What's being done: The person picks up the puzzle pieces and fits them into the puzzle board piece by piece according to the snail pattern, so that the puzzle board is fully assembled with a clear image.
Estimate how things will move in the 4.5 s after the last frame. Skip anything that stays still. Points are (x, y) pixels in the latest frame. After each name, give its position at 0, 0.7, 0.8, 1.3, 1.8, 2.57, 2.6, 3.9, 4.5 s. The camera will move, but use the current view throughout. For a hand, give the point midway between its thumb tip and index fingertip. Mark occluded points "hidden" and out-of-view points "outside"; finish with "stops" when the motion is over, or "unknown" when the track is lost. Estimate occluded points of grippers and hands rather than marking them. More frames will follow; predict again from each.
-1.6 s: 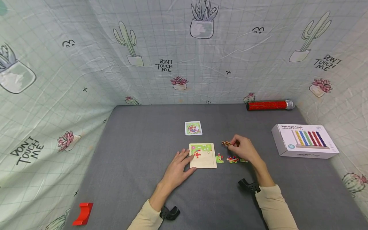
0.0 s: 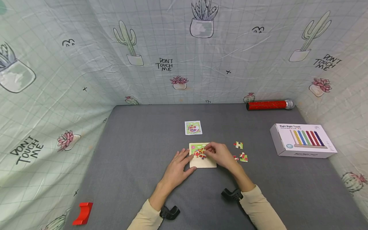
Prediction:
right hand: (203, 152) (201, 153) (201, 153) (199, 155) (199, 155) (200, 154) (200, 154) (224, 146) (235, 144)

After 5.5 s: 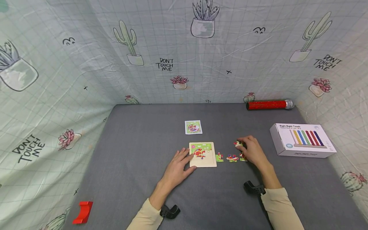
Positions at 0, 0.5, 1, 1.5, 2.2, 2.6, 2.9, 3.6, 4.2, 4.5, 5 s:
green and cream edge puzzle piece: (238, 144) (239, 144) (237, 144) (227, 144) (213, 150) (209, 153) stops
right hand: (237, 144) (237, 144) (238, 143) (229, 144) (213, 149) (208, 151) (207, 152) (207, 153) stops

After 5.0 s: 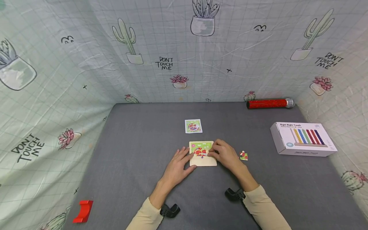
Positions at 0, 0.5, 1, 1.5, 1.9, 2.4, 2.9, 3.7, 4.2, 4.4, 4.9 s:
mostly green corner puzzle piece: (219, 157) (219, 157) (219, 157) (219, 157) (219, 157) (219, 156) (220, 156) (208, 156) (200, 158) (198, 158) (196, 159)
right hand: (208, 155) (209, 153) (213, 155) (216, 156) (216, 156) (217, 157) (219, 155) (206, 154) (198, 156) (196, 157) (193, 157)

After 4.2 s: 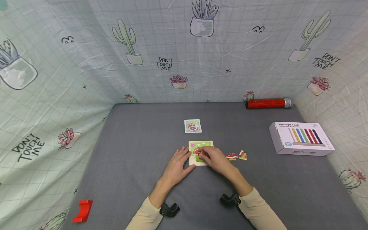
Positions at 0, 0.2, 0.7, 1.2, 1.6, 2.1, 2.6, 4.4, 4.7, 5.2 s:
right hand: (197, 155) (195, 156) (193, 156) (193, 158) (193, 159) (194, 158) (199, 156) (225, 156) stops

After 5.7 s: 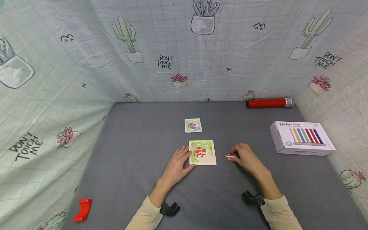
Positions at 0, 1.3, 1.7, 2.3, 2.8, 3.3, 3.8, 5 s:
red and purple edge puzzle piece: (231, 155) (219, 152) (210, 154) (202, 157) stops
right hand: (230, 157) (217, 154) (210, 154) (202, 157) (201, 159) (200, 159) (204, 157) (231, 152)

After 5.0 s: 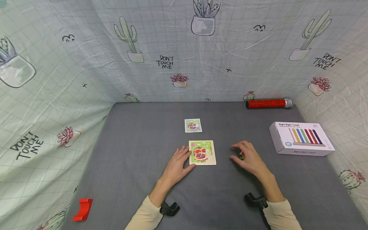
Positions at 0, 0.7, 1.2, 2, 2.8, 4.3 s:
green, red and yellow corner puzzle piece: (242, 155) (243, 155) (244, 155) (245, 153) (229, 152) (209, 159)
right hand: (231, 152) (241, 155) (241, 156) (243, 152) (229, 150) (207, 158)

